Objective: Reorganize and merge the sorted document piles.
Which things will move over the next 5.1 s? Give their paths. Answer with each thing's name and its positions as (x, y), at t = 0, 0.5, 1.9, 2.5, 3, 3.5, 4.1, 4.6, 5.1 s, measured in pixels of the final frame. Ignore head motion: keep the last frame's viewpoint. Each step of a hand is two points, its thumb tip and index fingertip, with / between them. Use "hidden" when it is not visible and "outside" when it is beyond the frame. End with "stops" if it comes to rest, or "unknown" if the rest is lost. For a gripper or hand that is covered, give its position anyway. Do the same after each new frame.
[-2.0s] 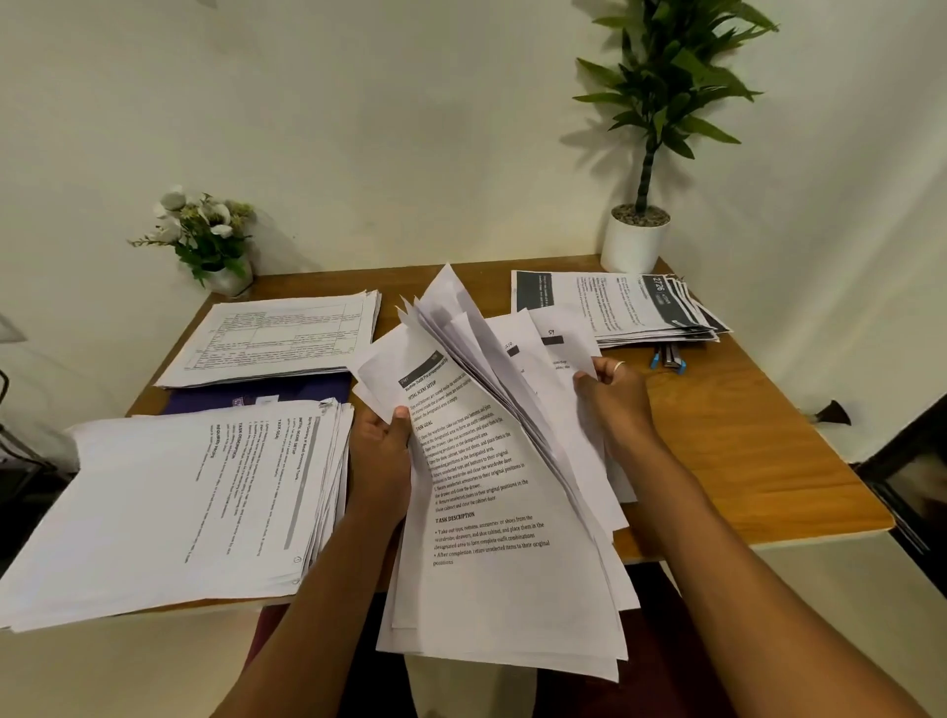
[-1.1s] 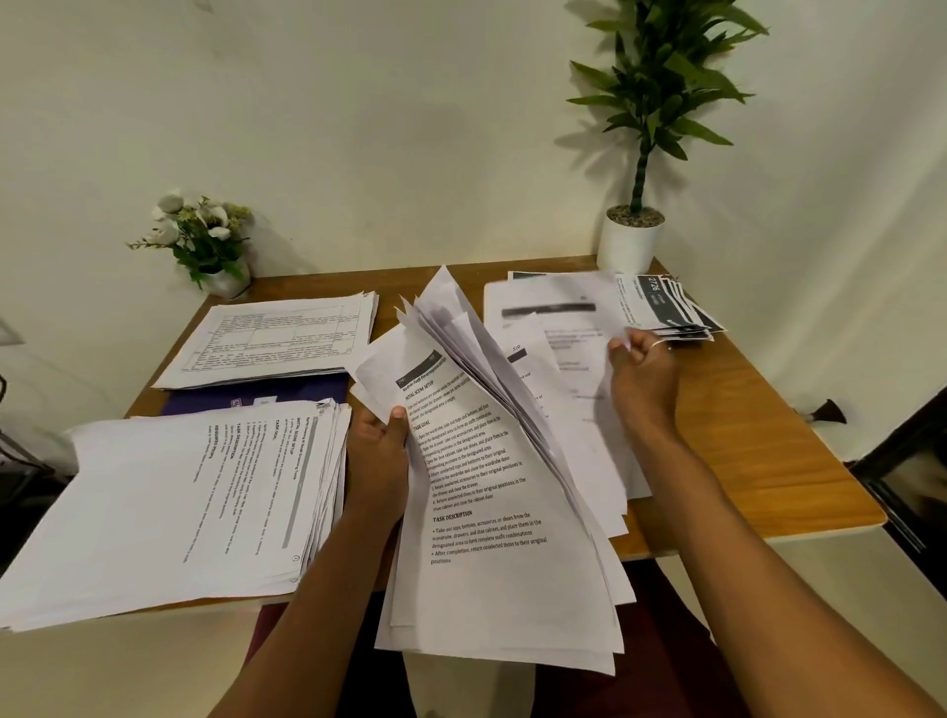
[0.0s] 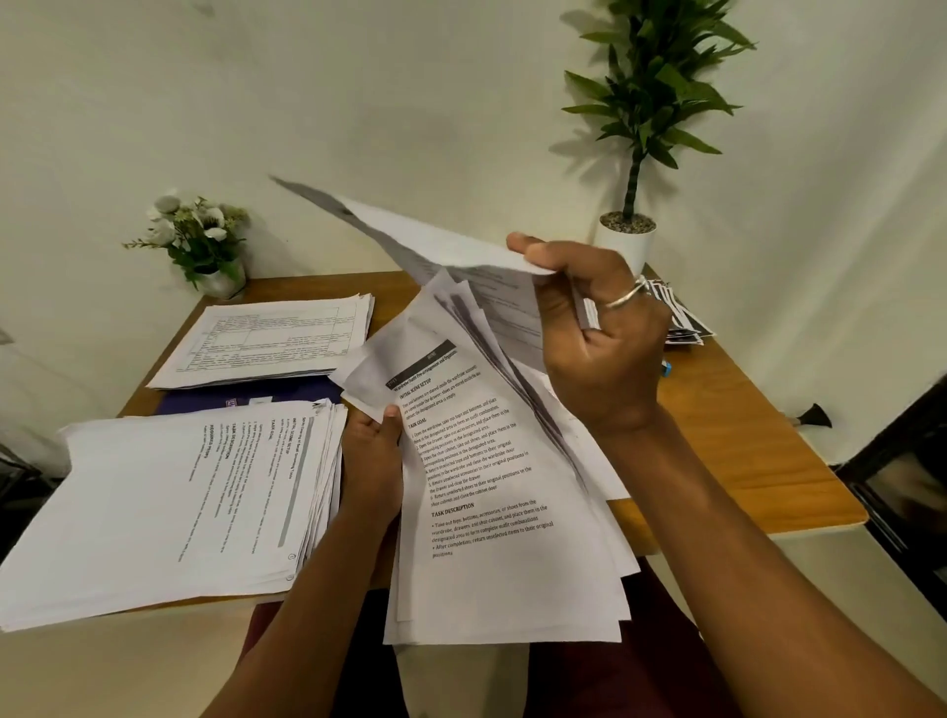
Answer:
stack of white printed pages: (491, 486) (492, 472) (429, 499) (449, 486) (445, 486) (445, 483) (446, 486) (446, 487) (486, 456)
white printed sheet: (459, 274) (475, 292) hidden hidden hidden hidden hidden hidden hidden
white printed sheet: hidden hidden (503, 457) (526, 413) (524, 428) (527, 427) (520, 443) (524, 448) (532, 340)
right hand: (543, 270)/(538, 244) (513, 326)/(499, 321) (516, 424)/(563, 379) (543, 384)/(551, 391) (550, 398)/(553, 397) (555, 398)/(558, 397) (530, 414)/(538, 410) (547, 411)/(555, 376) (535, 382)/(521, 373)

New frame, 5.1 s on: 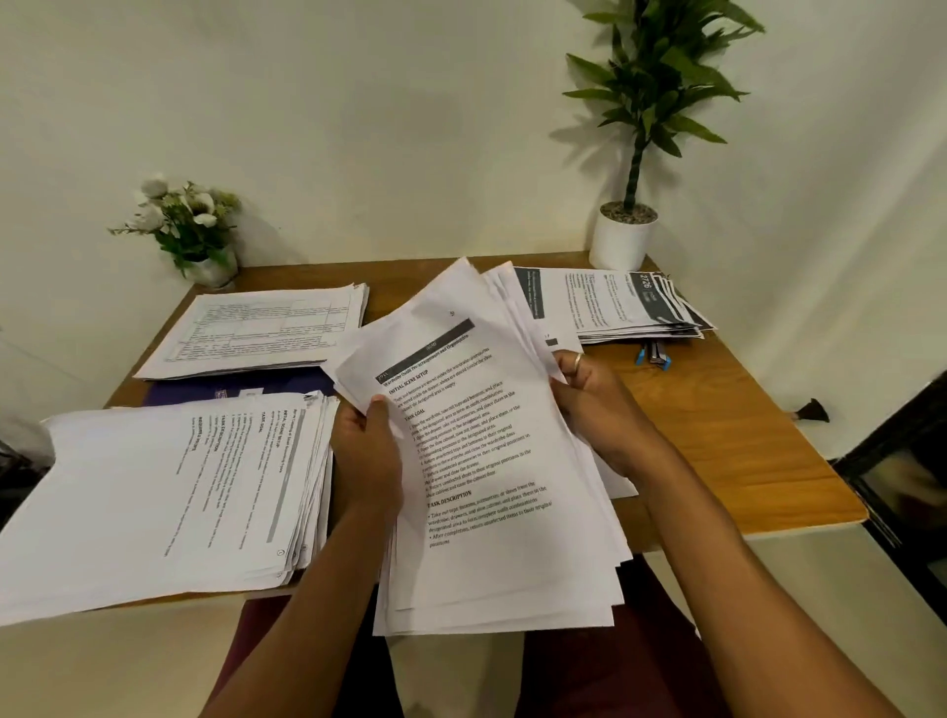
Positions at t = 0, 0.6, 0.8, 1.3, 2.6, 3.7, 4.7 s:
stack of white printed pages: (481, 452) (491, 472) (481, 477) (476, 495) (482, 499) (486, 498) (487, 493)
white printed sheet: (613, 477) (613, 477) (582, 417) (570, 396) stops
left hand: (380, 397)/(382, 387) (402, 392)/(398, 387) (404, 387)/(400, 377) (529, 429)/(471, 380) (507, 422)/(497, 379) (502, 413)/(512, 401) (486, 393)/(486, 419)
right hand: (532, 376)/(518, 366) (569, 383)/(588, 377) (552, 388)/(580, 384) (571, 380)/(581, 379) (547, 408)/(567, 388) (537, 407)/(557, 388) (584, 385)/(587, 376)

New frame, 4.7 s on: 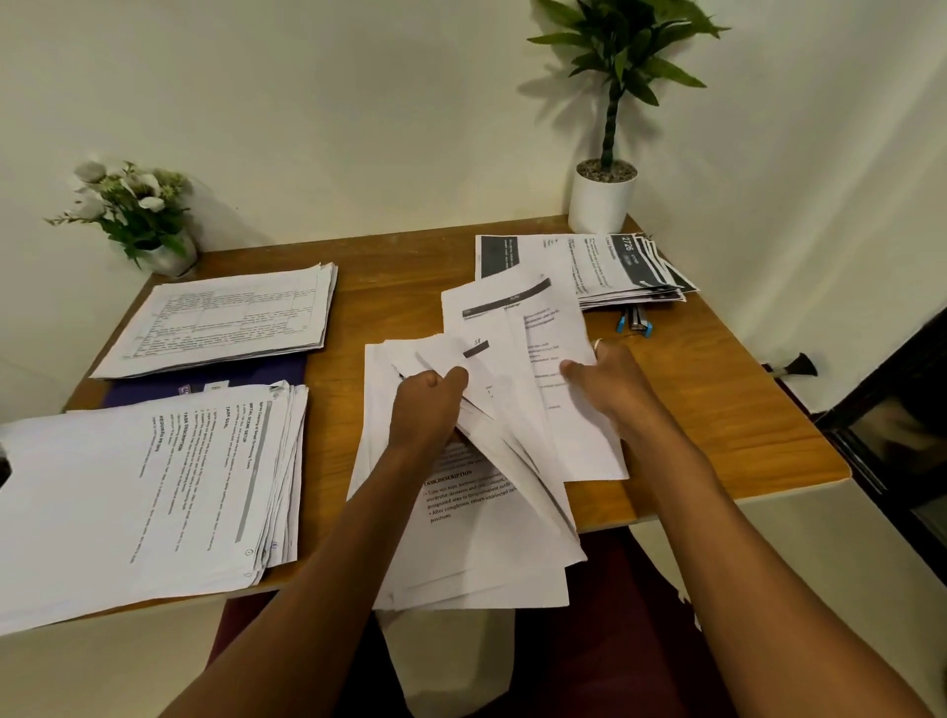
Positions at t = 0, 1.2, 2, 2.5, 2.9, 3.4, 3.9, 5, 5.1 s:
stack of white printed pages: (466, 474) (438, 484) (450, 465) (449, 450) (453, 380) (410, 322) (442, 327) (672, 429) (682, 427)
white printed sheet: (550, 370) (522, 302) (527, 413) hidden hidden hidden hidden hidden hidden
left hand: (460, 372)/(462, 398) (396, 379)/(398, 388) (453, 362)/(433, 353) (407, 401)/(379, 379) (407, 345)/(388, 319) (357, 324)/(349, 308) (402, 342)/(385, 319) (561, 395)/(535, 360) (565, 396)/(523, 343)
right hand: (563, 357)/(566, 348) (573, 305)/(575, 293) (493, 361)/(512, 363) (463, 386)/(494, 374) (505, 356)/(504, 328) (475, 309)/(481, 309) (511, 318)/(501, 324) (681, 407)/(719, 366) (644, 391)/(662, 358)

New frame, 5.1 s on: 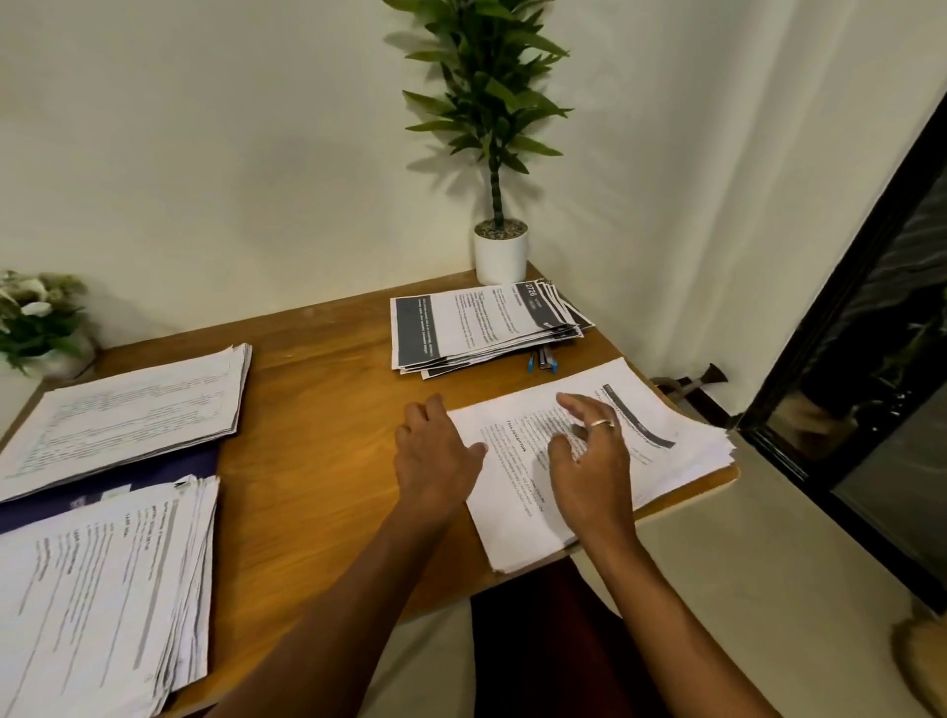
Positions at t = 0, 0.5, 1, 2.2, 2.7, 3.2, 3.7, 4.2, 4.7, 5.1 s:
stack of dark-banded pages: (482, 324) (482, 324) (460, 310) (367, 509) (370, 511) (366, 516) (375, 518) stops
2726 Kitchen sheet: hidden hidden hidden (389, 503) (384, 506) (382, 500) (396, 460) (377, 430) (219, 543) (251, 562)
left hand: (484, 442)/(437, 397) (418, 389)/(405, 379) (397, 383)/(391, 376) (314, 457)/(303, 438) (288, 460)/(229, 416) (276, 451)/(226, 418) (271, 453)/(227, 415) (303, 404)/(273, 373) (151, 477)/(129, 443) (174, 514)/(159, 492)
right hand: (545, 428)/(555, 394) (478, 351)/(506, 346) (483, 339)/(481, 334) (394, 429)/(409, 396) (412, 422)/(427, 384) (420, 412)/(428, 411) (454, 390)/(448, 391) (441, 345)/(439, 342) (381, 432)/(401, 406) (406, 447)/(431, 408)

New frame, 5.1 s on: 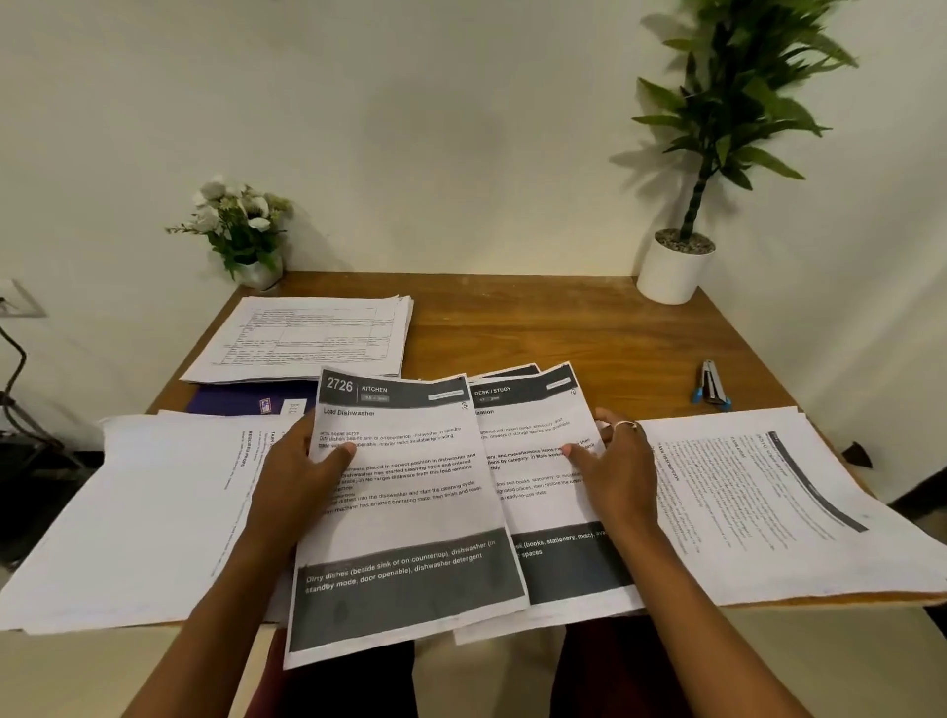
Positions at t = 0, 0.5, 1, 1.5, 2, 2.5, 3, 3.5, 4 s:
2726 Kitchen sheet: (402, 506) (422, 501) (423, 487) (398, 492) (415, 503) stops
dark-banded Desk/Study sheet: (540, 496) (544, 485) (551, 450) (528, 437) (511, 495) (511, 500) (512, 499) (508, 534) (436, 653)
dark-banded printed sheet: hidden hidden hidden hidden (561, 518) (551, 492) (553, 488) (536, 459) (525, 515)
left hand: (351, 441)/(342, 417) (353, 442)/(346, 423) (339, 433)/(345, 437) (334, 430)/(344, 428) (341, 435)/(337, 432) (346, 441)/(343, 432) (347, 439)/(345, 434) (337, 429)/(342, 429) (349, 437)/(327, 413)
right hand: (562, 444)/(593, 412) (574, 432)/(589, 445) (596, 403)/(591, 400) (538, 390)/(523, 389) (518, 410)/(508, 440) (554, 441)/(588, 415) (575, 425)/(579, 431) (524, 397)/(511, 379) (554, 424)/(573, 414)

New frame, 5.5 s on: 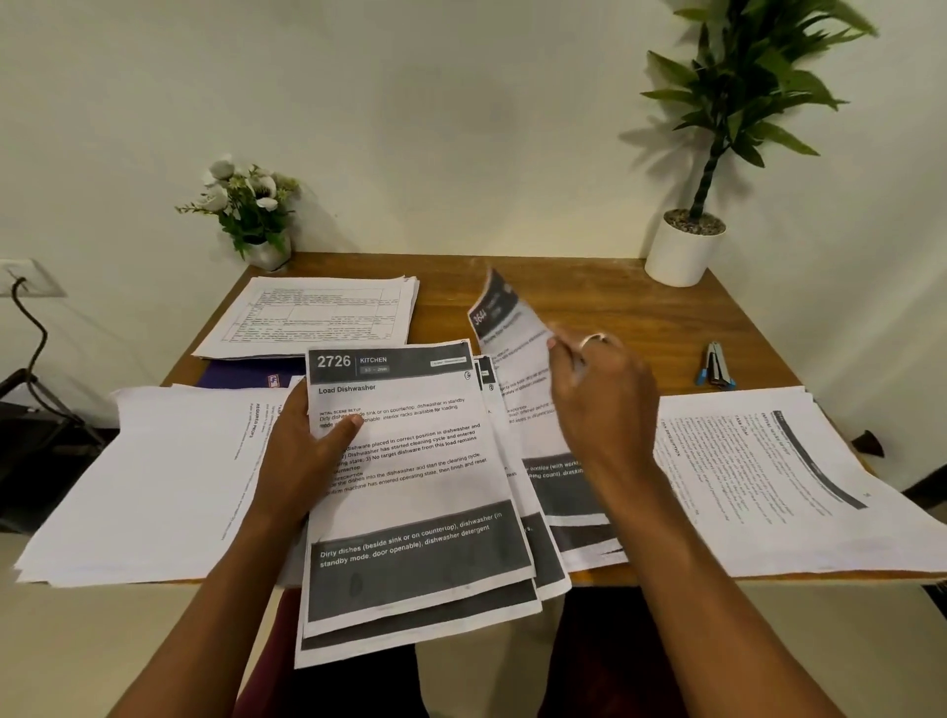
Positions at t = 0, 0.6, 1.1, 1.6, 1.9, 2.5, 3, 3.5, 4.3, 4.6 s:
2726 Kitchen sheet: (411, 474) (365, 445) (317, 416) (382, 383) (382, 383) (382, 383) (382, 383) (382, 383) (382, 383) hidden
3644 Dressing Table sheet: (536, 400) (337, 388) (431, 476) (434, 474) (436, 482) (436, 482) (430, 498) (433, 499) (429, 488) (411, 465)
3087 Entrance/Balcony sheet: hidden (583, 454) (583, 454) (583, 454) (545, 455) (557, 439) (572, 291) (580, 245) (471, 330) (520, 480)
right hand: (555, 344)/(561, 338) (398, 336)/(391, 327) (503, 409)/(499, 402) (506, 413)/(506, 402) (547, 383)/(556, 378) (559, 397)/(574, 389) (640, 277)/(652, 280) (638, 264)/(655, 256) (532, 324)/(536, 317) (463, 404)/(468, 382)

